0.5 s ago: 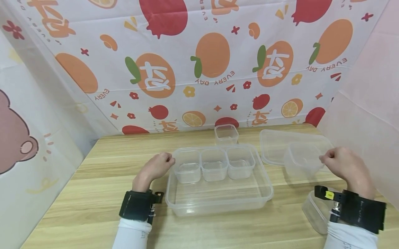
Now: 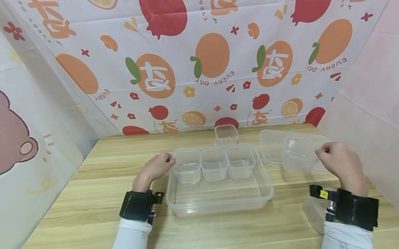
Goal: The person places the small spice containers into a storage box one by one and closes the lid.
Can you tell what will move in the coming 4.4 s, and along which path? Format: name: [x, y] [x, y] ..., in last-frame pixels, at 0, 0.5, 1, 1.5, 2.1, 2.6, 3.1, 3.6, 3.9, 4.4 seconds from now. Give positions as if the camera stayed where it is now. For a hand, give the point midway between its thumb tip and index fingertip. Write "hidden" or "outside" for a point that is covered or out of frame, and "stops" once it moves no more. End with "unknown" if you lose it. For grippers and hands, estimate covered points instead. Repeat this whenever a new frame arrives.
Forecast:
small clear plastic container: [300, 154] [295, 150] [289, 147] [281, 146] [271, 147] [263, 149] [253, 152] [244, 154] [240, 157] [230, 161]
right hand: [310, 155] [303, 148] [298, 146] [291, 144] [280, 145] [272, 146] [263, 149] [255, 152] [250, 153] [240, 156]

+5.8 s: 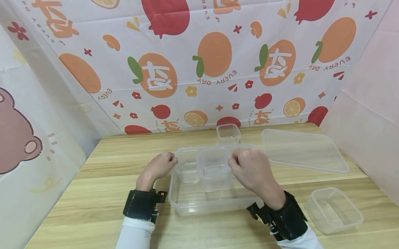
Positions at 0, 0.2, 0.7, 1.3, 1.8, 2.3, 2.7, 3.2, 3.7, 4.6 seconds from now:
small clear plastic container: [214, 168] [211, 170] [204, 175] [198, 180] [194, 183] [191, 185] [191, 188] [189, 191] stops
right hand: [224, 163] [221, 164] [214, 167] [210, 172] [206, 176] [204, 179] [202, 183] [200, 187] [198, 191] [199, 185]

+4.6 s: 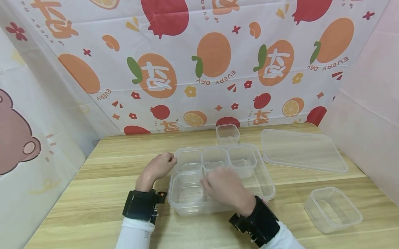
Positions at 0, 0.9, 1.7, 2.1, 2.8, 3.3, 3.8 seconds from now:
right hand: [198, 185] [220, 165] [237, 158] [250, 155] [269, 152] [276, 153] [285, 158]

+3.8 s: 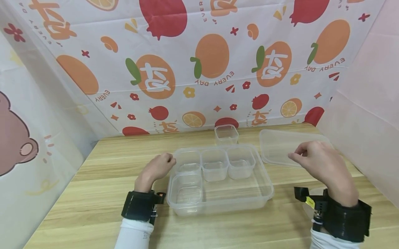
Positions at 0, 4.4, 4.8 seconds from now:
small clear plastic container: [318, 202] [294, 153] [286, 149]
right hand: [283, 159] [305, 157] [301, 152]

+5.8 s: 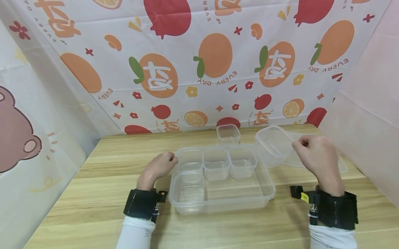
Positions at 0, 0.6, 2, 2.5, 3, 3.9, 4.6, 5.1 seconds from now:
small clear plastic container: [274, 146] [243, 159] [223, 180] [222, 182] [221, 184] [220, 186] stops
right hand: [287, 145] [254, 154] [227, 167] [224, 169] [223, 170] [224, 172] stops

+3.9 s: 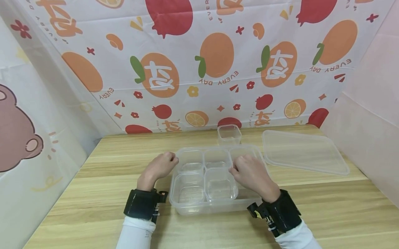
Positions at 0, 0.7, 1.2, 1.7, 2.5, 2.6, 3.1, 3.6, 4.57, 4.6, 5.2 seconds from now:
right hand: [225, 172] [226, 174] [224, 175] [222, 175] [223, 174] [225, 171] [237, 155] [244, 140] [240, 139] [240, 139] [236, 135]

